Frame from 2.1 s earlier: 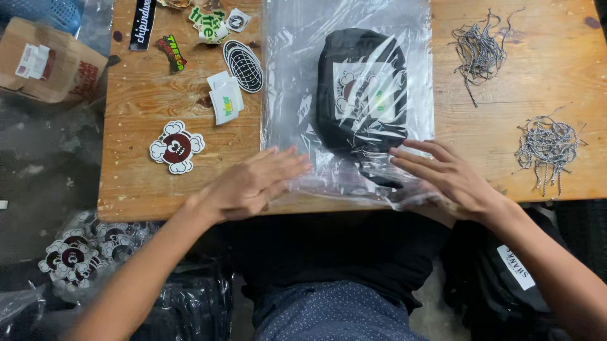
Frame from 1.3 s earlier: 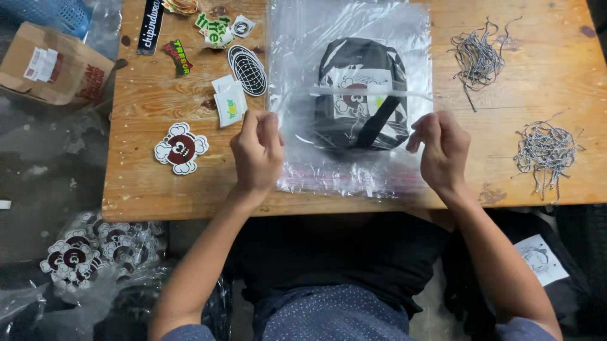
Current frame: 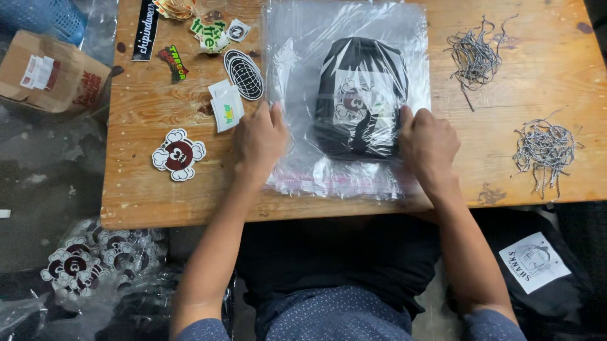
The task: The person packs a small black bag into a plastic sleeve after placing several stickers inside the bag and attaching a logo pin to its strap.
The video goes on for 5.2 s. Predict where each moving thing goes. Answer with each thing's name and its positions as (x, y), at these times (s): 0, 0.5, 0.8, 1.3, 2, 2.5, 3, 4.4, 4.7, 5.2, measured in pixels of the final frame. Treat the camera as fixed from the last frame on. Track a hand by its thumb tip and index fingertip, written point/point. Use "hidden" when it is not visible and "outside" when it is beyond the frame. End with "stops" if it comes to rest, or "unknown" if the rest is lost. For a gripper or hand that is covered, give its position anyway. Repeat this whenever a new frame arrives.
black pouch in clear plastic sleeve: (360, 99) (362, 99) (364, 96) (362, 97) (361, 94) (360, 95) (364, 99) (372, 158) (225, 218) outside
left hand: (279, 104)/(276, 118) (278, 95)/(265, 103) (309, 112)/(311, 115) (330, 140)/(313, 101) (328, 139)/(305, 89) (327, 138)/(303, 94) (329, 139)/(303, 95) (320, 141)/(297, 109) (170, 225)/(136, 202) outside
right hand: (401, 108)/(415, 134) (404, 102)/(412, 118) (403, 114)/(407, 119) (390, 125)/(416, 107) (361, 144)/(378, 100) (361, 143)/(377, 102) (360, 141)/(379, 103) (460, 142)/(427, 141) (303, 157)/(301, 152) outside/(100, 321)

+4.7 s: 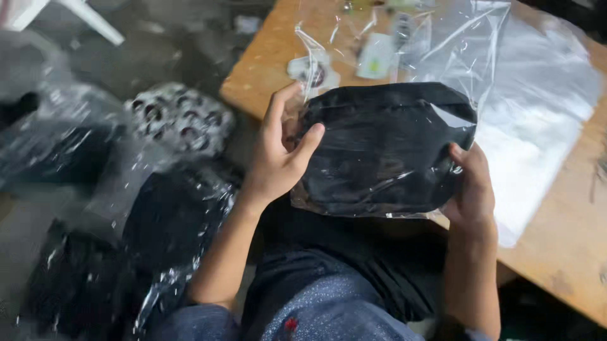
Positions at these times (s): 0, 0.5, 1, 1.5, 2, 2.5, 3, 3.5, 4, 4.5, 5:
black pouch in clear plastic sleeve: (384, 147) (133, 234) (124, 233) (141, 224) (149, 199) hidden hidden hidden hidden hidden hidden
black pouch with Shanks patch: outside outside outside outside outside outside outside outside (559, 205) (580, 73) (529, 79)
left hand: (318, 126)/(303, 90) (105, 259)/(64, 259) (134, 242)/(98, 240) (144, 235)/(126, 222) (261, 171)/(270, 166) (514, 326)/(513, 325) (522, 337)/(521, 320) outside (558, 168)/(553, 143) (528, 55)/(545, 50) (497, 28)/(513, 29)
right hand: (450, 142)/(443, 139) (154, 180)/(171, 171) (126, 225)/(124, 194) (154, 209)/(145, 186) (281, 175)/(275, 170) outside outside outside outside/(602, 239) (479, 106)/(543, 55) outside

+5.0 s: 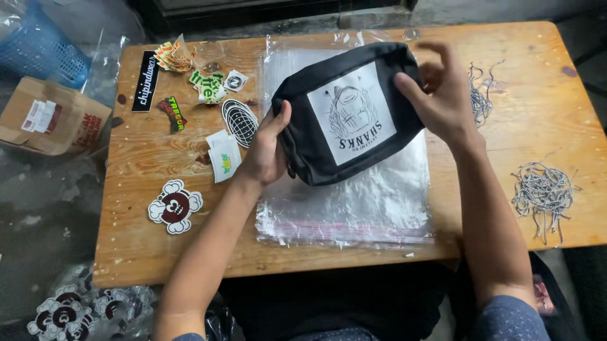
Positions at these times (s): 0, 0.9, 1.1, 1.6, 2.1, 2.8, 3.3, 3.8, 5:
black pouch with Shanks patch: (349, 114) (355, 131) (357, 128) (362, 153) (364, 186) (330, 140) (342, 119) (337, 140) (338, 140)
left hand: (288, 103)/(305, 89) (304, 153)/(306, 129) (308, 151)/(311, 123) (308, 136)/(310, 121) (323, 144)/(335, 127) (290, 107)/(295, 109) (322, 136)/(297, 101) (316, 139)/(295, 117) (446, 166)/(455, 154)
right hand: (400, 76)/(413, 49) (415, 97)/(414, 92) (421, 86)/(430, 92) (416, 108)/(416, 112) (372, 123)/(372, 115) (324, 181)/(317, 164) (370, 111)/(382, 111) (393, 130)/(398, 131) (481, 140)/(483, 138)

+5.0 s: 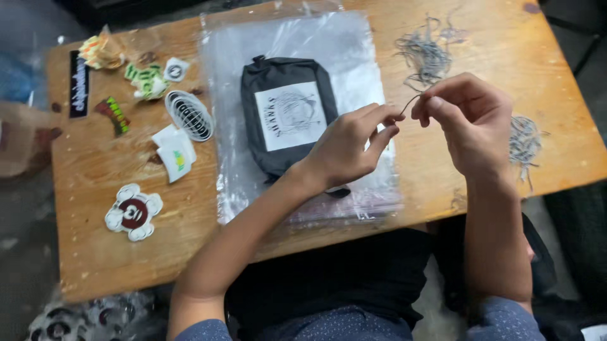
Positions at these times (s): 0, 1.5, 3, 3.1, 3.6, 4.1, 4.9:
short black-and-white string: (411, 101) hidden (298, 108) (298, 109) (301, 139) (332, 94) (313, 150)
skull-and-crossbones logo tag: hidden (41, 227) (258, 119) (258, 120) (265, 115) (284, 113) (279, 128)
left hand: (395, 132)/(403, 118) (75, 201)/(39, 189) (292, 128)/(289, 115) (294, 127)/(290, 115) (285, 123)/(297, 112) (296, 128)/(307, 119) (304, 165)/(304, 161)
right hand: (427, 100)/(429, 97) (129, 174)/(154, 183) (311, 101)/(312, 102) (311, 103)/(311, 102) (308, 117)/(295, 110) (347, 72)/(341, 69) (329, 161)/(311, 161)

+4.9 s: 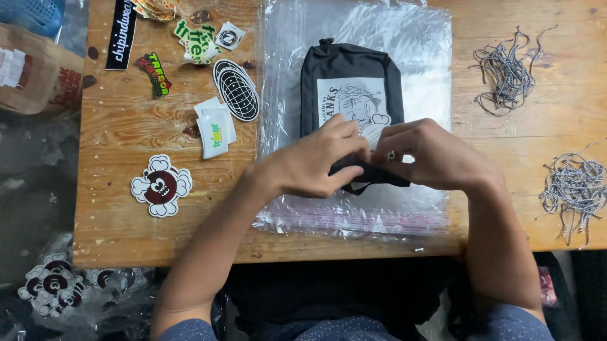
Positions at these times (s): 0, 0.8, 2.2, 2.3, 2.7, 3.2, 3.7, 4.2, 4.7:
short black-and-white string: (372, 154) (357, 162) (363, 148) (366, 147) (369, 138) (382, 120) (368, 127) (366, 128) (364, 124)
left hand: (360, 169)/(361, 165) (361, 186)/(339, 184) (348, 141)/(338, 152) (355, 137)/(349, 145) (360, 129)/(358, 135) (360, 120)/(361, 109) (363, 121)/(368, 120) (360, 122)/(366, 120) (356, 116)/(361, 117)
right hand: (384, 169)/(365, 165) (359, 170)/(365, 149) (385, 147)/(382, 150) (386, 147)/(386, 154) (391, 143)/(381, 144) (382, 121)/(377, 117) (376, 124)/(392, 98) (378, 106)/(392, 95) (376, 110)/(368, 100)

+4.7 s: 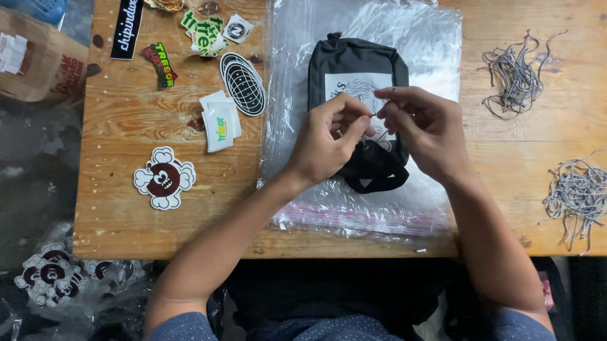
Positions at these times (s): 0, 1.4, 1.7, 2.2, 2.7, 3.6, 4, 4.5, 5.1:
short black-and-white string: (374, 123) (370, 131) (371, 129) (368, 135) (374, 133) (365, 130) (371, 133) stops
left hand: (366, 116)/(371, 116) (362, 128)/(373, 122) (369, 126)/(377, 123) (361, 132)/(364, 138) (368, 130)/(376, 133) (359, 126)/(361, 134) (369, 126)/(371, 134) (369, 118)/(375, 124) (369, 119)/(373, 125)
right hand: (387, 110)/(378, 100) (374, 127)/(373, 128) (378, 122)/(372, 125) (380, 135)/(379, 129) (379, 125)/(378, 134) (370, 129)/(372, 140) (382, 126)/(375, 123) (375, 127)/(373, 119) (374, 127)/(379, 120)

